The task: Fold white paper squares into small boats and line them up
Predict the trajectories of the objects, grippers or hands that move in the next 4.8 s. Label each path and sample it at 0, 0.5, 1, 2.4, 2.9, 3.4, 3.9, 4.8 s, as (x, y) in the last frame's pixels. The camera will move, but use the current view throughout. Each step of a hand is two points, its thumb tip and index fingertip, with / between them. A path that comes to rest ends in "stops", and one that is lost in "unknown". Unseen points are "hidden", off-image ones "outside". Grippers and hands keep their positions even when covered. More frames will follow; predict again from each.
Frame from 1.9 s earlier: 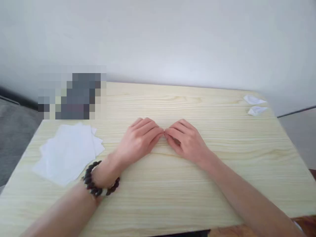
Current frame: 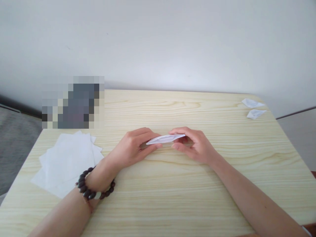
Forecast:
left hand: (159, 144)/(162, 140) (161, 147)/(164, 144) (162, 142)/(160, 143) (158, 136)/(152, 149) (158, 136)/(156, 147) (158, 141)/(161, 138) (159, 143)/(161, 143) (161, 142)/(161, 140)
right hand: (173, 145)/(169, 136) (170, 147)/(169, 146) (173, 141)/(166, 140) (178, 134)/(178, 138) (181, 131)/(170, 126) (175, 141)/(172, 141) (175, 143)/(172, 146) (177, 143)/(172, 141)

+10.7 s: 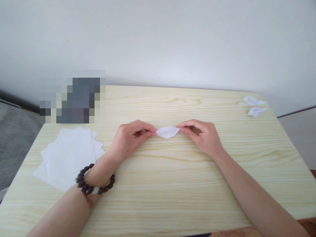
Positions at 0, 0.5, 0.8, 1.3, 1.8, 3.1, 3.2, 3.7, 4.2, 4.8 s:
white folded paper boat: (167, 132) (167, 136) (167, 136) (166, 135) (166, 137) (209, 123) (227, 123) (262, 124) (267, 127) (267, 127)
white paper square: (71, 155) (71, 155) (71, 155) (71, 155) (71, 155) (71, 155) (71, 155) (71, 155) (71, 155) (75, 145)
left hand: (154, 132)/(155, 133) (156, 135)/(158, 137) (155, 135)/(156, 137) (158, 139)/(162, 134) (161, 141)/(163, 137) (166, 128)/(166, 120) (167, 128)/(168, 118) (169, 128)/(167, 117) (156, 148)/(158, 131) (90, 154)/(86, 142)
right hand: (181, 129)/(177, 128) (178, 133)/(178, 134) (179, 133)/(178, 134) (178, 137)/(175, 134) (173, 140)/(170, 137) (223, 121)/(218, 122) (242, 124)/(237, 123) (276, 126)/(278, 121) (189, 128)/(185, 125) (169, 128)/(165, 125)

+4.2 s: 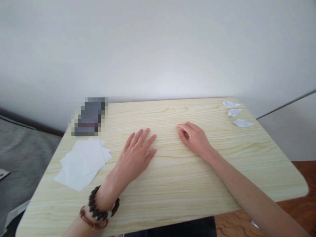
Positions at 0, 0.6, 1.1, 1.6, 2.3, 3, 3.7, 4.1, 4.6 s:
white paper square: (83, 161) (87, 153) (94, 151) (154, 131) (159, 138) (159, 138) (159, 138) (164, 128) (162, 125)
left hand: (153, 149)/(154, 136) (101, 158)/(97, 149) (77, 168)/(93, 144) (146, 144)/(160, 136) (155, 135)/(147, 143) (154, 134)/(153, 129) (155, 133)/(153, 132) (157, 123)/(157, 123) (158, 120)/(157, 120)
right hand: (179, 131)/(176, 129) (162, 133)/(159, 131) (162, 132)/(159, 132) (172, 128)/(166, 123) (172, 134)/(164, 133) (171, 138)/(160, 132) (164, 138)/(161, 132) (170, 122)/(169, 121) (168, 119)/(171, 118)

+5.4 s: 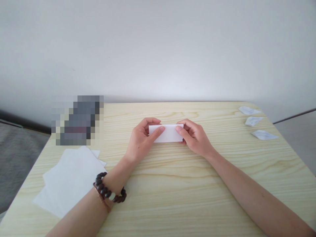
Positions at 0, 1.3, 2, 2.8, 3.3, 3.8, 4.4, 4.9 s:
white paper square: (166, 133) (168, 135) (168, 136) (168, 136) (169, 138) (172, 144) (172, 146) (164, 137)
left hand: (164, 128)/(159, 123) (167, 129)/(163, 129) (165, 129)/(163, 129) (166, 129)/(163, 128) (168, 132)/(165, 128) (170, 137)/(170, 135) (171, 137)/(171, 138) (160, 127)/(159, 129)
right hand: (176, 128)/(175, 130) (175, 131)/(175, 131) (176, 130)/(175, 131) (176, 131)/(176, 131) (175, 133)/(176, 134) (175, 139)/(174, 139) (174, 139)/(176, 141) (179, 132)/(182, 135)

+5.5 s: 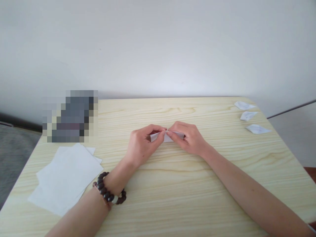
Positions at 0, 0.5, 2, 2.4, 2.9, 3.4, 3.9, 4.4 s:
white paper square: (167, 137) (175, 130) (165, 134) (167, 135) (166, 135) (165, 133) stops
left hand: (164, 132)/(165, 132) (149, 123)/(153, 123) (156, 130)/(160, 127) (157, 135)/(167, 129) (156, 134)/(167, 129) (154, 133)/(164, 126) (157, 130)/(159, 125) (156, 130)/(160, 125)
right hand: (169, 134)/(168, 138) (179, 126)/(181, 134) (171, 125)/(171, 121) (172, 126)/(172, 128) (174, 126)/(172, 125) (171, 127)/(169, 124) (170, 131)/(166, 125) (171, 130)/(163, 125)

